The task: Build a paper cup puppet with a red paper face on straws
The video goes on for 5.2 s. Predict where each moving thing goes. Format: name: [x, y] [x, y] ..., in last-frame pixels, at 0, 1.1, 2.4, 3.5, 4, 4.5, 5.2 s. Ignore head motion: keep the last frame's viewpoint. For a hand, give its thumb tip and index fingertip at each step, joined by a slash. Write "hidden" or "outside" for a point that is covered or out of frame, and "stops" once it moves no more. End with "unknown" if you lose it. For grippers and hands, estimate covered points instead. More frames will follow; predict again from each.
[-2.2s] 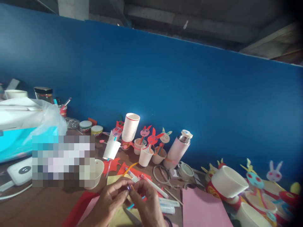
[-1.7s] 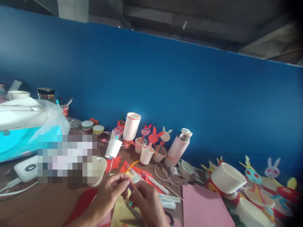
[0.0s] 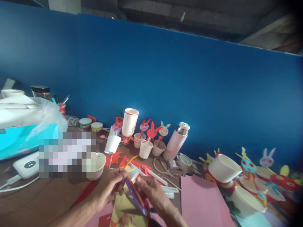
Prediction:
bundle of purple and orange straws: [135, 194] [137, 171] [133, 185] [132, 191] [137, 178] [133, 180] [136, 178]
left hand: [129, 173]/[127, 180] [129, 175]/[125, 177] [135, 181]/[134, 186] [133, 181]/[132, 186] [134, 185]/[137, 189] [135, 184]/[137, 181] [135, 185]/[136, 185]
right hand: [137, 177]/[136, 195] [137, 179]/[135, 178] [136, 179]/[137, 183] [138, 183]/[137, 182] [139, 180]/[137, 183] [137, 181]/[134, 182] [137, 182]/[133, 184]

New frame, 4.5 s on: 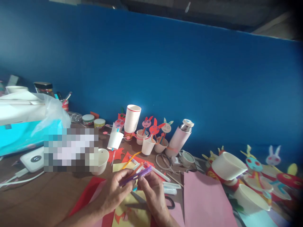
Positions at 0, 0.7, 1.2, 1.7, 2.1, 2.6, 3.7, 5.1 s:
bundle of purple and orange straws: [136, 176] [139, 174] [139, 172] [140, 172] [140, 172] [137, 173] [129, 171] [136, 168]
left hand: [138, 179]/[140, 177] [138, 180]/[139, 181] [139, 179]/[135, 184] [138, 177]/[136, 172] [137, 178]/[134, 179] [134, 174]/[132, 177] [134, 173]/[136, 170] [136, 175]/[134, 176]
right hand: [140, 177]/[137, 178] [140, 177]/[136, 180] [139, 176]/[137, 179] [146, 170]/[145, 173] [144, 173]/[143, 175] [140, 181]/[138, 180] [143, 180]/[139, 180] [140, 175]/[136, 181]

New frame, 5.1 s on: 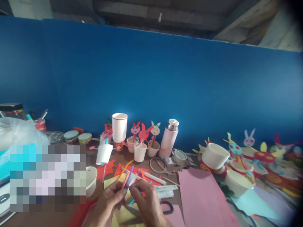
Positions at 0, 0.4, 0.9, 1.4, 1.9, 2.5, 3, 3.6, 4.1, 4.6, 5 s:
bundle of purple and orange straws: [128, 180] [127, 184] [134, 174] [135, 173] [136, 172] [141, 170] [137, 174] [136, 173] [139, 173] [139, 172] [137, 172]
left hand: [128, 188]/[127, 190] [130, 187]/[130, 183] [137, 176]/[137, 172] [134, 171]/[135, 171] [131, 165]/[130, 171] [134, 172]/[134, 170] [132, 176]/[134, 173] [132, 176]/[133, 173] [135, 178]/[136, 176] [137, 174]/[138, 173] [136, 174]/[136, 180]
right hand: [133, 187]/[130, 195] [133, 186]/[128, 194] [136, 186]/[133, 189] [137, 186]/[135, 186] [137, 185]/[136, 187] [139, 179]/[138, 180] [137, 184]/[134, 185] [134, 185]/[132, 187] [136, 181]/[137, 186] [136, 179]/[137, 183] [134, 180]/[136, 187]

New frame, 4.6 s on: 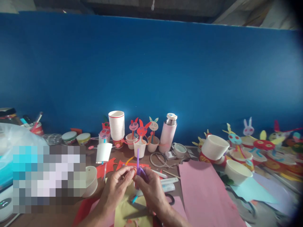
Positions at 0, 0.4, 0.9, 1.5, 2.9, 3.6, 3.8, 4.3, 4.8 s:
bundle of purple and orange straws: [139, 169] [136, 169] [132, 172] [143, 174] [152, 160] [167, 151] [174, 147] [172, 151] [167, 153]
left hand: [136, 171]/[138, 170] [135, 171]/[136, 177] [132, 168]/[131, 176] [134, 169]/[136, 179] [130, 172]/[132, 173] [129, 176]/[134, 177] [128, 175]/[132, 176] [111, 152]/[114, 146] [88, 143]/[90, 141]
right hand: [136, 176]/[136, 180] [134, 177]/[136, 183] [140, 180]/[136, 166] [141, 174]/[137, 174] [156, 154]/[153, 155] [169, 146]/[165, 146] [178, 142]/[174, 142] [175, 144]/[170, 141] [169, 147]/[166, 151]

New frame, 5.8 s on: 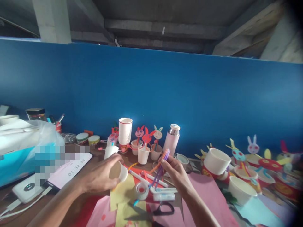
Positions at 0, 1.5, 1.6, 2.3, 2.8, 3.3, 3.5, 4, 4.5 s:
plain white paper cup: [118, 173] [127, 185] stops
cup puppet with pink face, red ears and blue straw: [111, 151] [104, 149] [100, 146] [130, 155] stops
left hand: [116, 178]/[124, 164] [107, 144]/[101, 141] [104, 141]/[98, 136] [131, 156]/[127, 144] [134, 157]/[128, 147] [133, 158]/[125, 146] [131, 158]/[126, 147] [132, 156]/[128, 145] [131, 156]/[128, 145]

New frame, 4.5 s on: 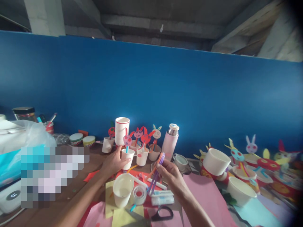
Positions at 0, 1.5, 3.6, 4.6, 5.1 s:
bundle of purple and orange straws: [156, 173] [155, 174] [152, 177] stops
cup puppet with red face and green ears: [108, 144] [107, 144] [111, 155] [111, 156] [83, 135]
left hand: [128, 158]/[124, 146] [109, 144]/[100, 138] [113, 158]/[106, 145] [112, 160]/[109, 153] [84, 138]/[83, 133]
right hand: [157, 163]/[157, 171] [156, 163]/[155, 171] [153, 166]/[152, 174] [151, 168]/[151, 176] [151, 169]/[150, 173]

